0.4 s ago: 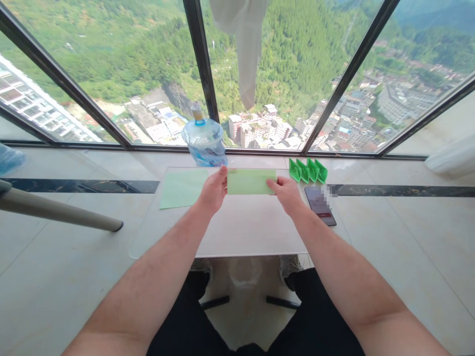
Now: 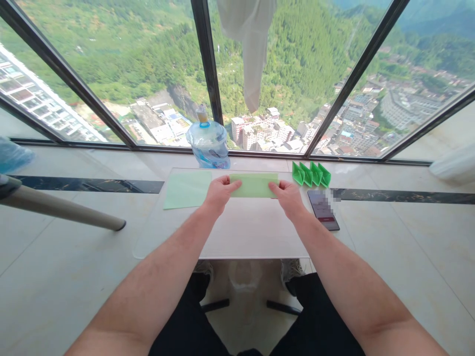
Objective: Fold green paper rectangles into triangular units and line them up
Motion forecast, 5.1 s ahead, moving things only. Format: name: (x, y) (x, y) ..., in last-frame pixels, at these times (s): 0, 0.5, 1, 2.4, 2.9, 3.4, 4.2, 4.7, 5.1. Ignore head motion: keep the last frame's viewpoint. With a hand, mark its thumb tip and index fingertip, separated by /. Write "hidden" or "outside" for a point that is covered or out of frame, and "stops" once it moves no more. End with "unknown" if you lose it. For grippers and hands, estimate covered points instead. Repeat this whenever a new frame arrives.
light green folding paper: (254, 185) (253, 186) (253, 186) (253, 187) (254, 187) (266, 212) (257, 205) stops
left hand: (245, 182)/(241, 182) (246, 183)/(243, 184) (246, 181)/(243, 184) (245, 181)/(242, 185) (244, 182)/(243, 184) (263, 196)/(248, 201) (253, 179)/(248, 184) (254, 180)/(248, 184) (256, 182)/(251, 188)
right hand: (268, 183)/(273, 192) (267, 183)/(271, 189) (268, 183)/(272, 191) (267, 185)/(271, 191) (269, 181)/(270, 184) (258, 190)/(260, 193) (263, 180)/(266, 186) stops

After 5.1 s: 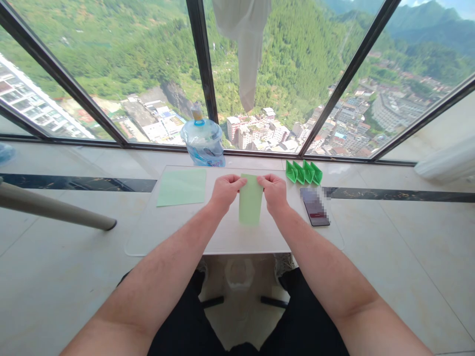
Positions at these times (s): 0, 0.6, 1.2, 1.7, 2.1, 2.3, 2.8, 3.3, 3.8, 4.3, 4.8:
light green folding paper: (250, 199) (255, 195) (257, 190) (261, 187) (257, 185) (250, 183) (247, 194) (241, 183) (249, 191) (250, 194) (254, 213)
left hand: (249, 179)/(244, 185) (252, 185)/(247, 191) (252, 193)/(246, 196) (245, 199)/(242, 201) (248, 185)/(246, 189) (237, 181)/(238, 185) (244, 187)/(244, 191) (229, 179)/(231, 184) (245, 186)/(245, 189) (224, 184)/(224, 189) (247, 214)/(247, 216)
right hand: (257, 177)/(260, 183) (265, 173)/(267, 180) (272, 171)/(274, 177) (278, 169)/(280, 174) (274, 168)/(276, 175) (268, 171)/(271, 168) (249, 186)/(249, 193) (271, 175)/(269, 179) (252, 185)/(250, 189) (265, 185)/(267, 188) (253, 205)/(253, 203)

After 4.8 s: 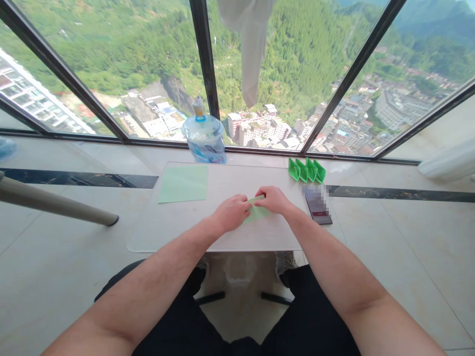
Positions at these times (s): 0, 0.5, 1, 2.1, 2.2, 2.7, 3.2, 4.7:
right hand: (255, 203)/(255, 200) (259, 205)/(254, 204) (259, 208)/(249, 205) (259, 212)/(251, 210) stops

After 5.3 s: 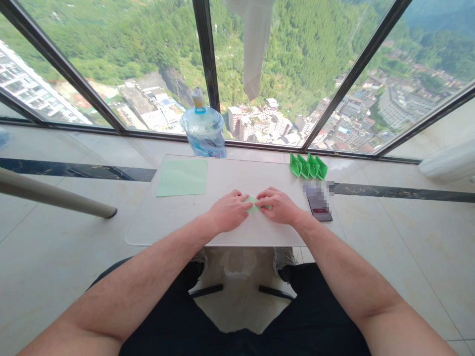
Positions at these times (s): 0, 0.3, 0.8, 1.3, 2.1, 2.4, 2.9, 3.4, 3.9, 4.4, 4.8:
light green folding paper: (253, 205) (253, 204) (253, 204) (254, 204) (255, 206) (255, 204) (254, 204) (254, 203) (254, 206) (252, 194) (251, 191)
left hand: (247, 212)/(249, 208) (248, 213)/(250, 207) (248, 212)/(250, 208) (247, 212)/(250, 208) (247, 213)/(250, 209) (247, 212)/(249, 209) (247, 212)/(249, 208) (246, 213)/(250, 207) (254, 214)/(253, 200) (249, 209)/(249, 202) (251, 214)/(248, 197)
right hand: (262, 207)/(255, 208) (262, 207)/(254, 208) (261, 207)/(254, 209) (260, 206)/(255, 208) (261, 205)/(252, 203) (267, 205)/(262, 207) (264, 207)/(258, 201) (264, 205)/(266, 208) (256, 204)/(249, 195) (258, 195)/(253, 187) (267, 191)/(268, 184)

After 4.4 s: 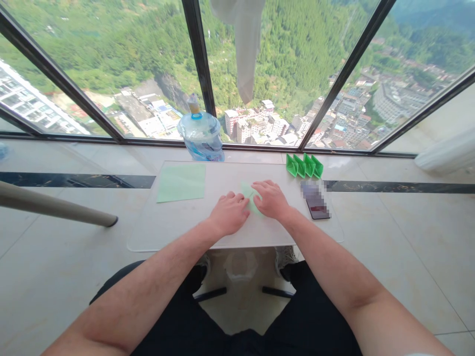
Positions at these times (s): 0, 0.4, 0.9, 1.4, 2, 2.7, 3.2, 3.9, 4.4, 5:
right hand: (257, 196)/(252, 189) (265, 192)/(266, 185) (265, 193)/(266, 191) (266, 194)/(267, 191) (267, 204)/(259, 185) (267, 195)/(264, 196) (256, 189)/(258, 191) stops

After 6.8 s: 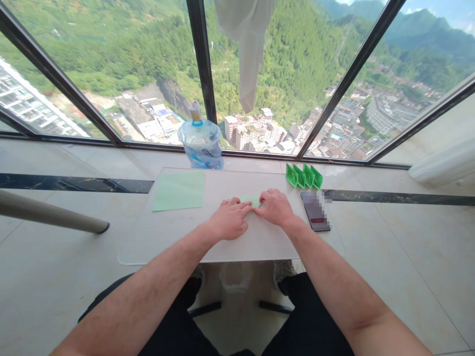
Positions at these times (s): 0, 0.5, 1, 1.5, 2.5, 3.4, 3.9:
light green folding paper: (252, 202) (253, 201) (254, 203) (254, 201) (248, 205) (248, 212) (250, 215)
left hand: (244, 222)/(255, 210) (242, 220)/(254, 211) (242, 221)/(254, 211) (245, 221)/(256, 211) (243, 208)/(242, 198) (239, 206)/(244, 208) (244, 217)/(243, 212)
right hand: (255, 207)/(261, 203) (254, 209)/(261, 203) (265, 198)/(269, 197) (269, 192)/(268, 189) (255, 206)/(253, 198) (255, 205)/(250, 205) (254, 208)/(253, 210)

